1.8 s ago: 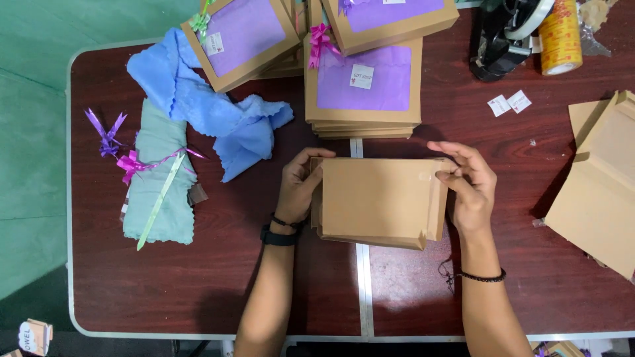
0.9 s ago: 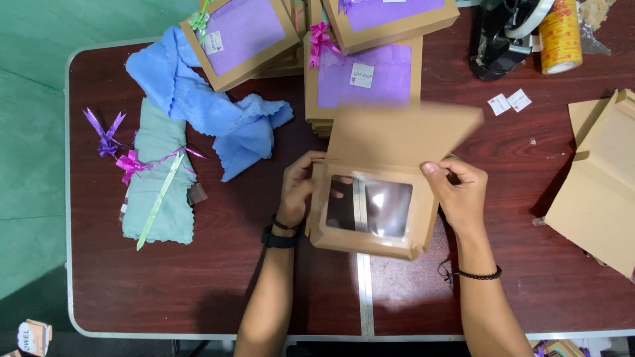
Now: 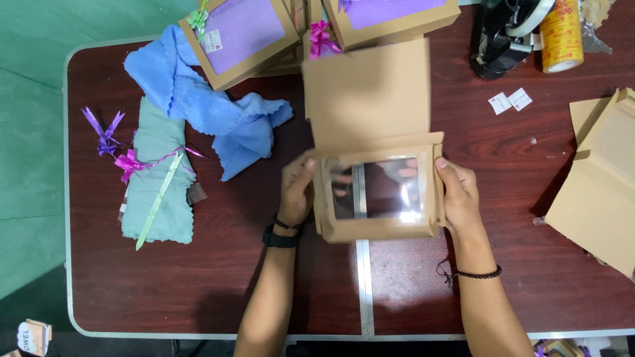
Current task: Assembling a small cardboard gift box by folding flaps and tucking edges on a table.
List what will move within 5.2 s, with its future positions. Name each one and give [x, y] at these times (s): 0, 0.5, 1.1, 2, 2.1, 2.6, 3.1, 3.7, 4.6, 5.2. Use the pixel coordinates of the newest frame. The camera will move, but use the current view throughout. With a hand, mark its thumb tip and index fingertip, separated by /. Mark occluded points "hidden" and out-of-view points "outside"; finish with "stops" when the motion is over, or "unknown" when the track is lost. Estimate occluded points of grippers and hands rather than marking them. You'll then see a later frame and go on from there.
brown cardboard window gift box: [374, 149] [363, 121] [388, 108] [384, 104] [381, 96] [386, 91] [399, 87] [380, 95] [380, 100] [387, 105]
left hand: [317, 163]/[333, 151] [308, 152]/[339, 153] [328, 158]/[350, 165] [346, 198]/[319, 129] [338, 196]/[312, 122] [330, 191]/[316, 128] [328, 178]/[323, 133] [331, 166]/[326, 149] [324, 159]/[334, 142] [332, 163]/[337, 142]
right hand: [433, 155]/[415, 174] [424, 164]/[399, 163] [446, 162]/[423, 161] [415, 182]/[421, 134] [422, 175]/[421, 142] [427, 167]/[426, 137] [445, 177]/[442, 144] [450, 164]/[428, 143] [435, 165]/[421, 151] [429, 166]/[416, 144]

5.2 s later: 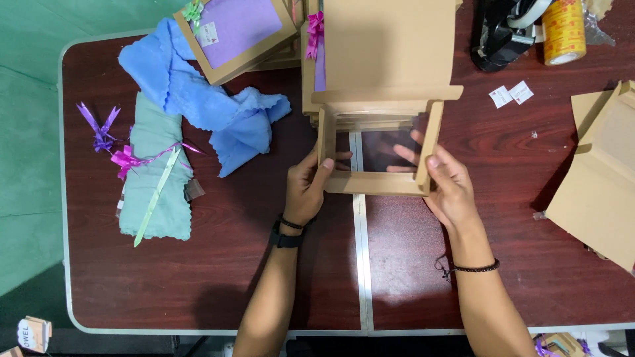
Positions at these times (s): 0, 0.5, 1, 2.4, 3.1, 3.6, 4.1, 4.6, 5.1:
brown cardboard window gift box: [385, 99] [388, 121] [388, 138] [380, 134] [382, 116] [375, 113] [376, 118] [384, 119] [390, 121]
left hand: [330, 158]/[334, 137] [345, 172]/[346, 177] [342, 170]/[353, 184] [331, 158]/[355, 160] [337, 159]/[357, 168] [348, 164]/[356, 165] [335, 168]/[351, 153] [328, 169]/[317, 125] [326, 168]/[322, 127]
right hand: [428, 161]/[415, 139] [435, 159]/[414, 143] [431, 158]/[402, 159] [424, 161]/[396, 163] [422, 161]/[396, 164] [408, 163]/[403, 142] [417, 160]/[430, 125] [432, 158]/[454, 119] [429, 167]/[448, 133]

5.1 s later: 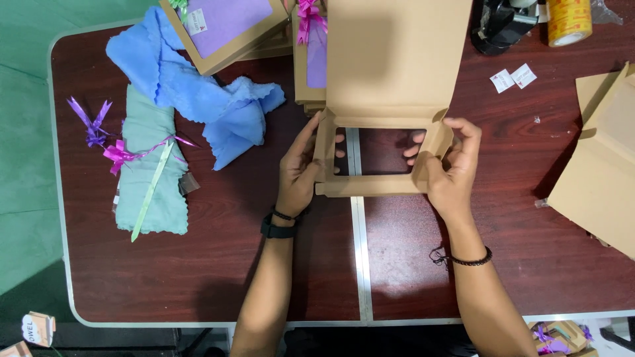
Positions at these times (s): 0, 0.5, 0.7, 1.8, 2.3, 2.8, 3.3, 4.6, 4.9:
brown cardboard window gift box: [387, 109] [382, 117] [382, 118] [376, 130] [373, 140] [376, 152] [377, 155] [377, 153] [374, 185]
left hand: [323, 160]/[317, 117] [323, 147]/[322, 123] [322, 147]/[322, 121] [312, 141]/[322, 135] [322, 148]/[326, 161] [331, 151]/[325, 178] [329, 151]/[322, 179] [330, 150]/[327, 131] [314, 144]/[328, 139]
right hand: [428, 156]/[448, 121] [436, 144]/[445, 125] [433, 144]/[443, 122] [437, 143]/[439, 126] [432, 142]/[427, 137] [426, 144]/[427, 158] [415, 149]/[416, 167] [425, 148]/[421, 133] [431, 141]/[415, 145]

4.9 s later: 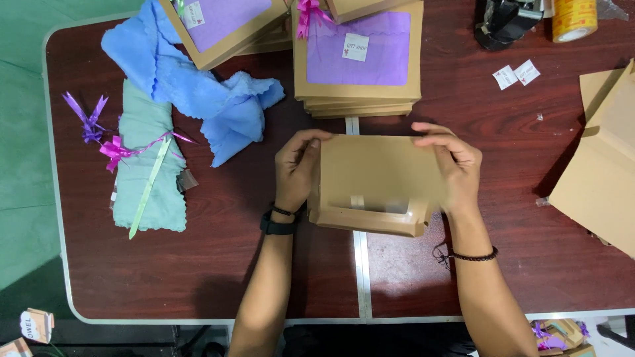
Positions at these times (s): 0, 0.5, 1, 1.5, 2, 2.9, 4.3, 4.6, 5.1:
brown cardboard window gift box: [375, 182] [371, 182] [370, 183] [368, 183] [369, 183] [369, 184] [381, 193] [383, 194] [390, 196]
left hand: [313, 140]/[328, 135] [326, 145]/[326, 134] [328, 146]/[338, 141] [334, 148]/[337, 143] [334, 148]/[336, 147] [334, 148]/[336, 146] [357, 157]/[359, 157] [362, 159]/[362, 158] [369, 163]/[369, 161]
right hand: [433, 138]/[416, 142] [423, 141]/[420, 129] [412, 145]/[419, 139] [406, 149]/[413, 145] [405, 146]/[412, 145] [401, 149]/[407, 149] [396, 155]/[398, 159] stops

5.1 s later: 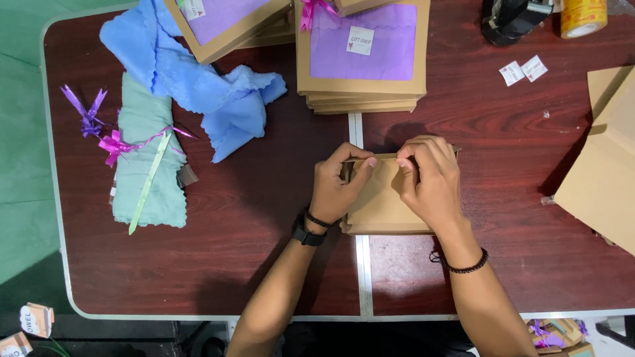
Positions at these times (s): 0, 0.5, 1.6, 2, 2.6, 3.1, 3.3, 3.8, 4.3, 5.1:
brown cardboard window gift box: [393, 193] [401, 195] [403, 200] [395, 196] [389, 198] [380, 195] [378, 194] [376, 189] [374, 188] [371, 186]
left hand: [373, 160]/[372, 158] [377, 164]/[377, 161] [372, 159]/[382, 161] [366, 153]/[374, 153] [363, 158]/[368, 155] [355, 154]/[360, 152] [349, 152]/[354, 149] [343, 149]/[350, 148] [337, 148]/[343, 148] [332, 147]/[337, 146]
right hand: [400, 154]/[402, 160] [392, 160]/[392, 165] [383, 162]/[385, 166] [390, 159]/[394, 161] [394, 160]/[397, 165] [396, 159]/[399, 163] [399, 155]/[402, 159] [404, 151]/[406, 156] [406, 151]/[409, 152] [407, 151]/[416, 148]

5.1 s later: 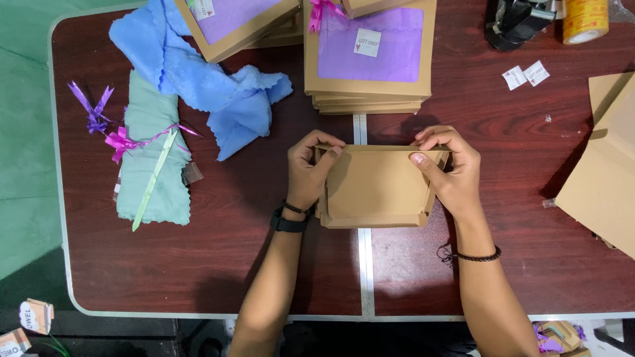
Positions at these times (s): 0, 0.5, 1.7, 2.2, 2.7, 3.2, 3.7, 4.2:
left hand: [337, 147]/[342, 146] [336, 147]/[342, 147] [336, 144]/[341, 145] [338, 143]/[342, 143] [343, 143]/[341, 135] [342, 144]/[342, 145] [348, 148]/[348, 150] [362, 159]/[360, 159]
right hand: [411, 152]/[420, 149] [417, 148]/[427, 148] [422, 147]/[429, 142] [422, 145]/[424, 143] [433, 138]/[432, 136] [424, 139]/[424, 138] [415, 145]/[414, 143] [403, 153]/[401, 149]

